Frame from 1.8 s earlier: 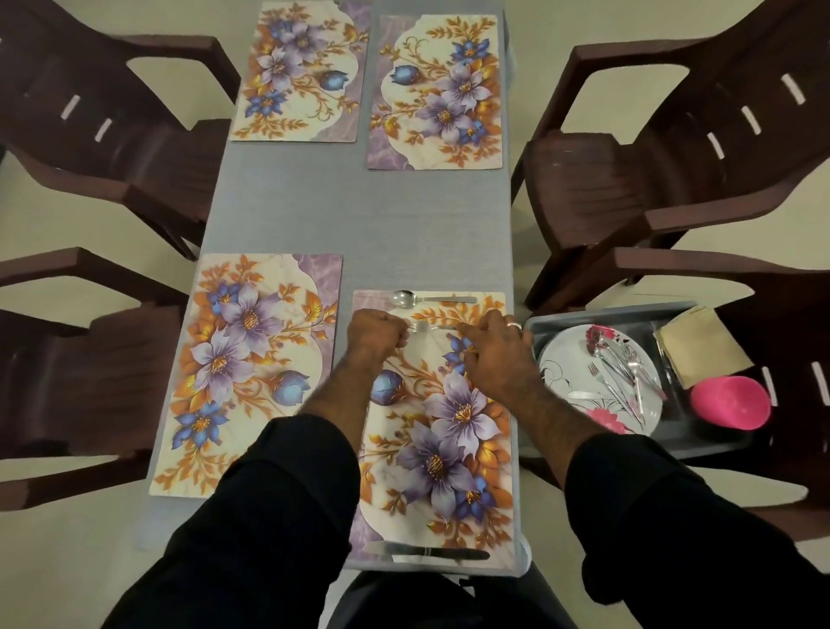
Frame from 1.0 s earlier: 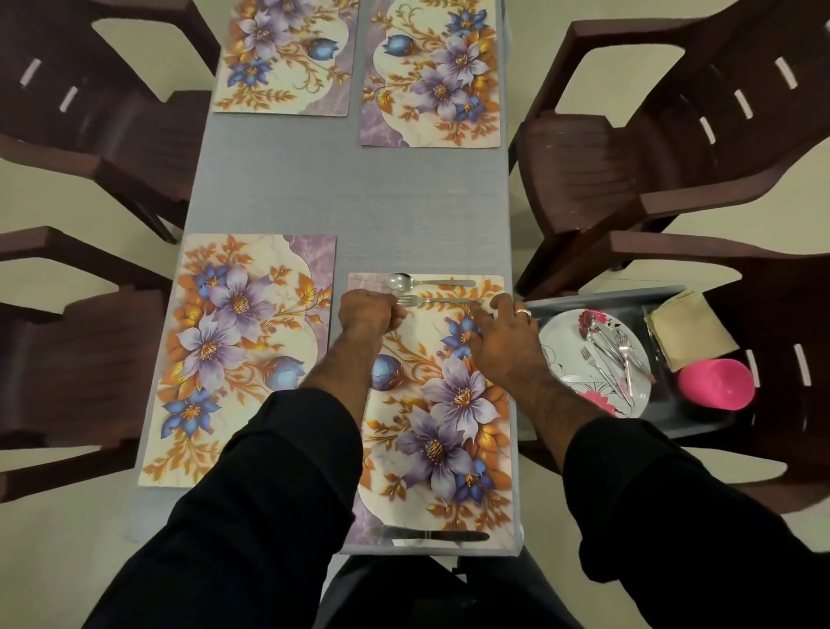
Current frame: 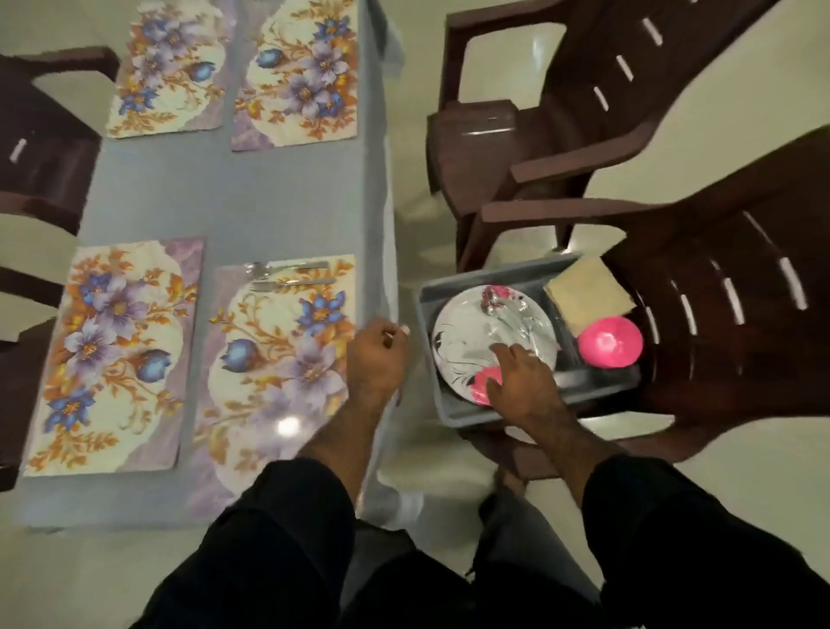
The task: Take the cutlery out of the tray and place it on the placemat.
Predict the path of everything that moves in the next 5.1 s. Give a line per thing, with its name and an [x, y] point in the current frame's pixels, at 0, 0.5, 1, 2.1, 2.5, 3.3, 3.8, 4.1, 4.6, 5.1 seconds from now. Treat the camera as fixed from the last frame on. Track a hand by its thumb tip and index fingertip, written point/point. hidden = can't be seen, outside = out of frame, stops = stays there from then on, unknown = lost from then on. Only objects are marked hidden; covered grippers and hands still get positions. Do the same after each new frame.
steel table knife: hidden [496, 346] [500, 345] [472, 305] [454, 310] [464, 329] [474, 342] stops
steel fork: [505, 340] [505, 340] [505, 340] [505, 340] [496, 334] [512, 335] [512, 325] [526, 344] [530, 366] [441, 406]
steel table knife: hidden hidden [517, 316] [517, 316] [517, 316] [517, 316] [520, 327] [522, 335] [532, 362] [436, 388]
steel spoon: hidden [497, 319] [497, 319] [497, 319] [497, 319] [497, 319] [499, 320] [500, 335] [461, 355] [353, 416]
left hand: [403, 328]/[399, 340] [479, 376]/[477, 376] [491, 355]/[486, 345] [465, 310]/[462, 322] [456, 314]/[459, 320] [467, 332]/[465, 336] [470, 336]/[458, 327] [483, 335]/[472, 336] [468, 348]/[473, 347] [384, 390]/[365, 406]
right hand: [492, 387]/[498, 355] [529, 375]/[530, 360] [518, 353]/[522, 339] [530, 323]/[530, 345] [512, 337]/[511, 332] [523, 342]/[520, 333] [513, 329]/[519, 325] [513, 350]/[519, 351] [534, 359]/[522, 361] [455, 408]/[456, 422]

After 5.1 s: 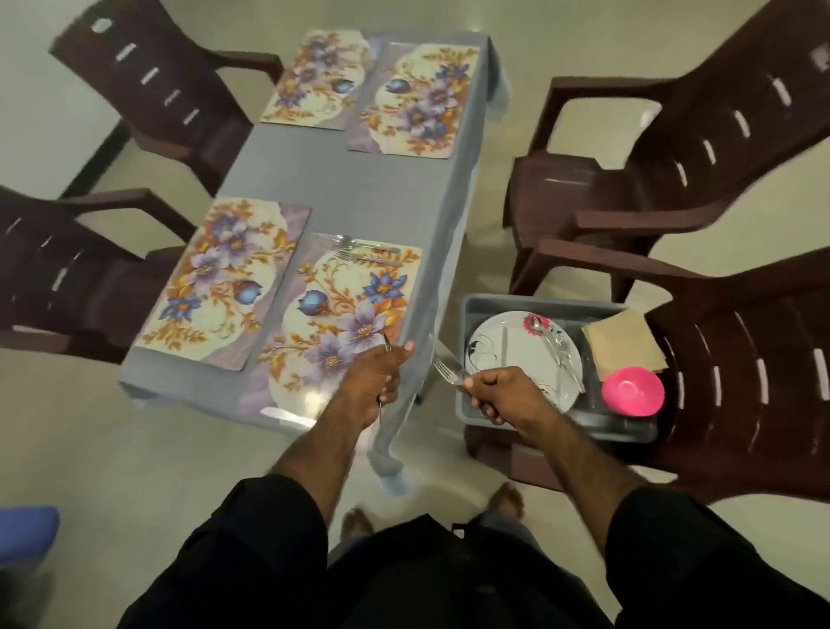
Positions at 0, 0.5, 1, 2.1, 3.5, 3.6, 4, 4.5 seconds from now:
steel fork: [456, 381] [258, 403] [118, 339] [114, 265] [283, 194] [282, 191] [229, 216] [219, 292]
steel table knife: [456, 367] [215, 373] [128, 353] [149, 256] [257, 208] stops
steel spoon: [384, 370] [145, 373] [115, 378] [131, 250] [225, 200] [222, 199] [208, 230] [199, 309]
left hand: [416, 348]/[397, 357] [168, 370]/[162, 372] [125, 359]/[121, 360] [139, 260]/[134, 263] [232, 202]/[221, 204] [229, 201]/[218, 202] [202, 234]/[208, 225] [183, 309]/[190, 307]
right hand: [467, 382]/[465, 395] [272, 406]/[273, 412] [111, 367]/[114, 354] [126, 276]/[131, 284] [276, 202]/[297, 211] [277, 198]/[294, 207] [229, 222]/[228, 243] [226, 307]/[225, 317]

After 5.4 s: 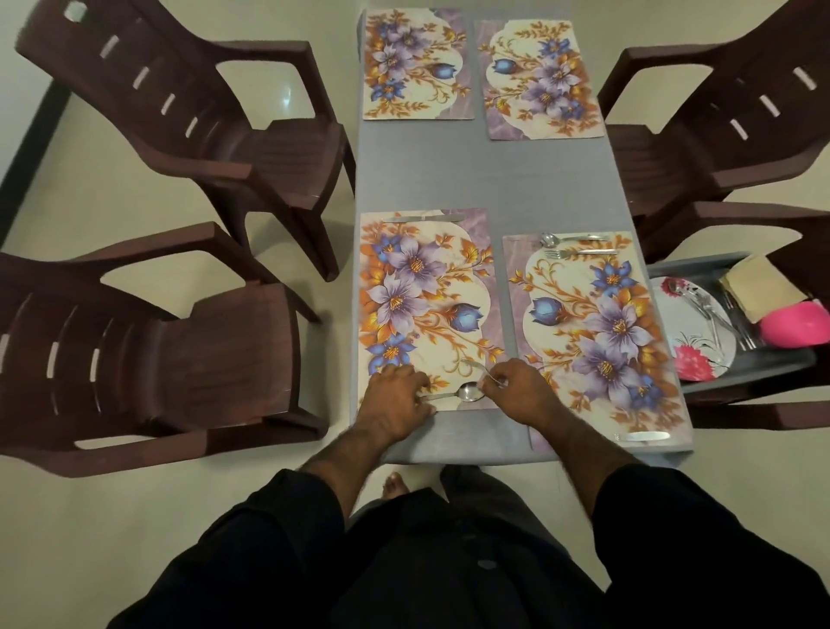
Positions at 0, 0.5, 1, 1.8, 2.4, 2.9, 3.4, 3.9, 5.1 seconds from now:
steel fork: [488, 374] [456, 319] [445, 370] [442, 387] [441, 382] [435, 386] stops
left hand: [431, 404]/[425, 382] [431, 346]/[430, 338] [417, 367]/[418, 367] [414, 382]/[417, 382] [407, 381]/[409, 381] [411, 362]/[402, 362] [478, 378]/[468, 372] [641, 418]/[625, 414] [738, 351]/[721, 350]
right hand: [483, 377]/[490, 386] [453, 322]/[448, 326] [471, 381]/[473, 366] [475, 404]/[473, 384] [475, 375]/[476, 374] [478, 349]/[489, 362] [537, 391]/[542, 402] [699, 438]/[708, 449] [786, 353]/[790, 358]

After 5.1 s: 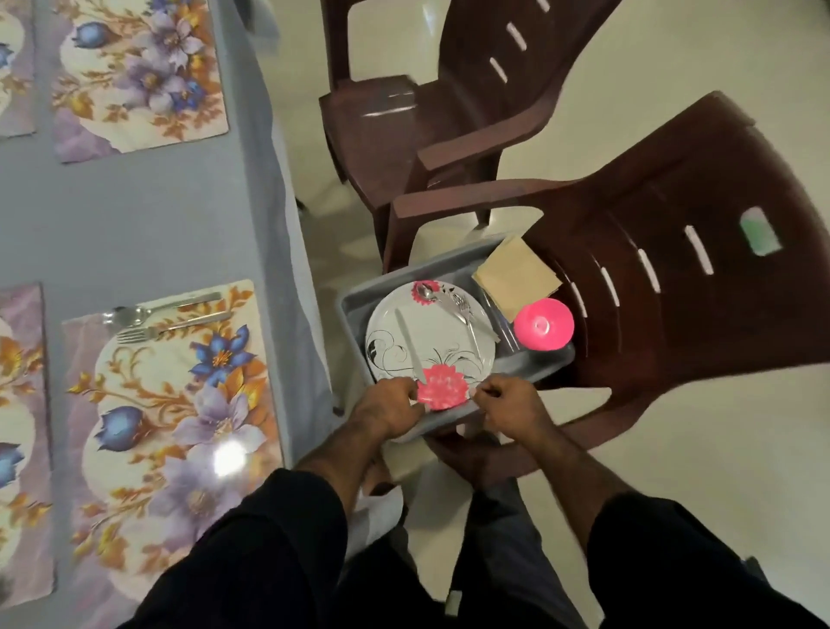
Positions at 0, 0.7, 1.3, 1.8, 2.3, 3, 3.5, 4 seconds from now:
steel table knife: [410, 345] [409, 338] [400, 346] [397, 350] [399, 357] [386, 425] outside outside
steel spoon: [441, 303] [435, 296] [434, 322] [450, 333] [450, 333] [450, 333] [450, 333] hidden
steel spoon: hidden [436, 297] [436, 324] [472, 318] [460, 317] [464, 337] [299, 599] outside
steel fork: [468, 324] [468, 324] [468, 324] [463, 321] [452, 323] [436, 348] [313, 492] outside
left hand: [425, 403]/[416, 399] [418, 347]/[414, 353] [409, 361]/[410, 364] [397, 365]/[398, 360] [403, 366]/[400, 366] [393, 458]/[403, 443] outside outside
right hand: [476, 397]/[479, 404] [445, 312]/[449, 296] [446, 334]/[445, 331] [464, 333]/[470, 338] [460, 333]/[463, 338] [482, 374]/[470, 379] [300, 624]/outside outside

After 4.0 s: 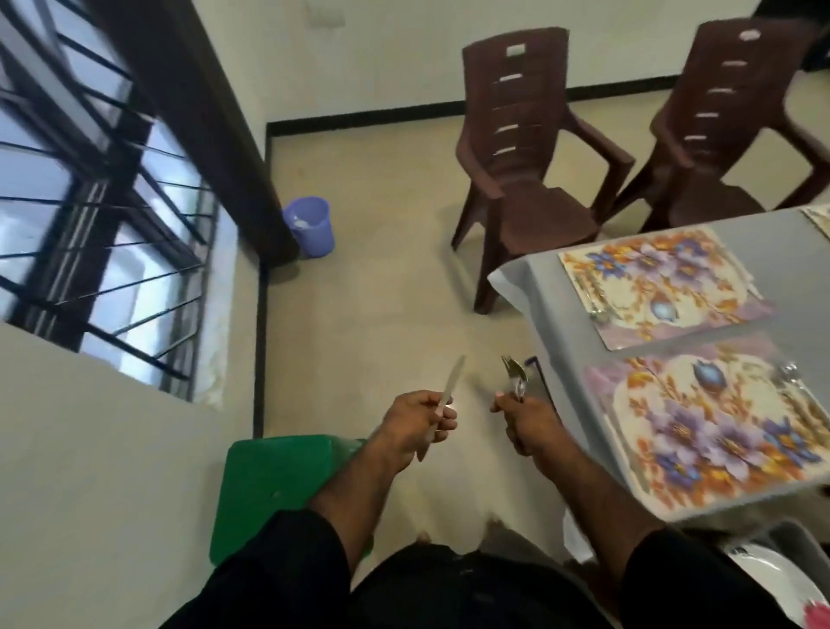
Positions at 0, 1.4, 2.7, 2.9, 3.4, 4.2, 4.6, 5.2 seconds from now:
steel table knife: [442, 403] [357, 74] outside outside outside outside outside outside
steel spoon: [519, 384] [399, 74] outside outside outside outside outside outside
steel fork: [511, 376] [398, 114] [522, 41] [553, 43] [627, 46] [774, 45] outside outside
left hand: [437, 419]/[450, 409] [361, 81]/[362, 80] outside outside outside outside outside outside
right hand: [499, 394]/[495, 413] [383, 83]/[381, 89] [506, 1]/[501, 4] outside/[535, 4] outside/[618, 1] outside outside outside

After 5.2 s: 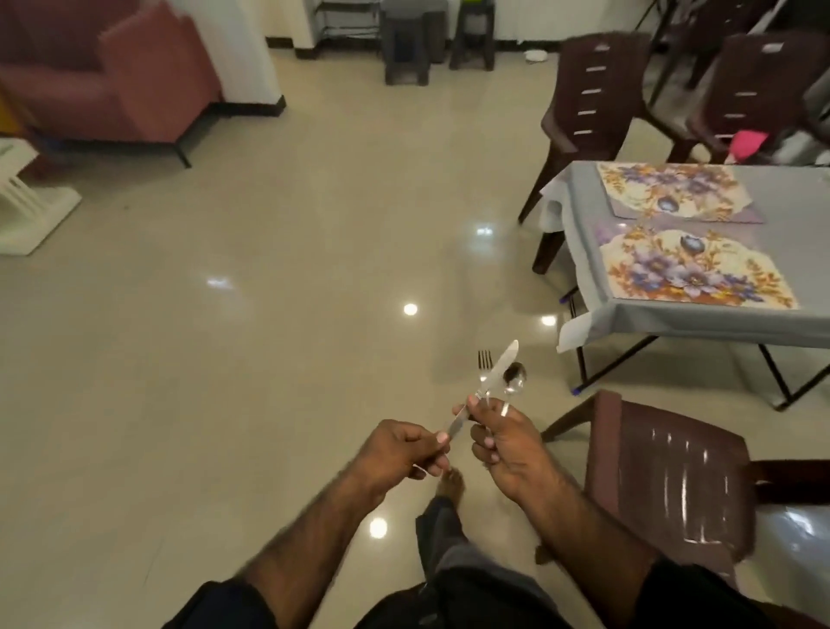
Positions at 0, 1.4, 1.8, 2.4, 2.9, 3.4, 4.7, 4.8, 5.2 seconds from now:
steel table knife: [477, 396] [583, 217] [609, 240] [611, 258] stops
steel spoon: [511, 388] [617, 230] [635, 262] [639, 276] [640, 274] [664, 253] [777, 281] [771, 280] [780, 283]
steel fork: [485, 372] [600, 227] [626, 258] [634, 270] [635, 268] [649, 250] [751, 261] stops
left hand: [443, 433]/[446, 451] [573, 193]/[571, 197] [604, 218]/[603, 218] [609, 238]/[611, 229] [606, 240]/[611, 230] [632, 226]/[631, 222] [739, 243]/[739, 244] [739, 244]/[738, 243] [742, 251]/[732, 249]
right hand: [468, 400]/[466, 411] [585, 244]/[590, 242] [613, 263]/[617, 269] [618, 271]/[628, 283] [616, 271]/[630, 281] [651, 258]/[642, 256] [770, 280]/[766, 288] stops

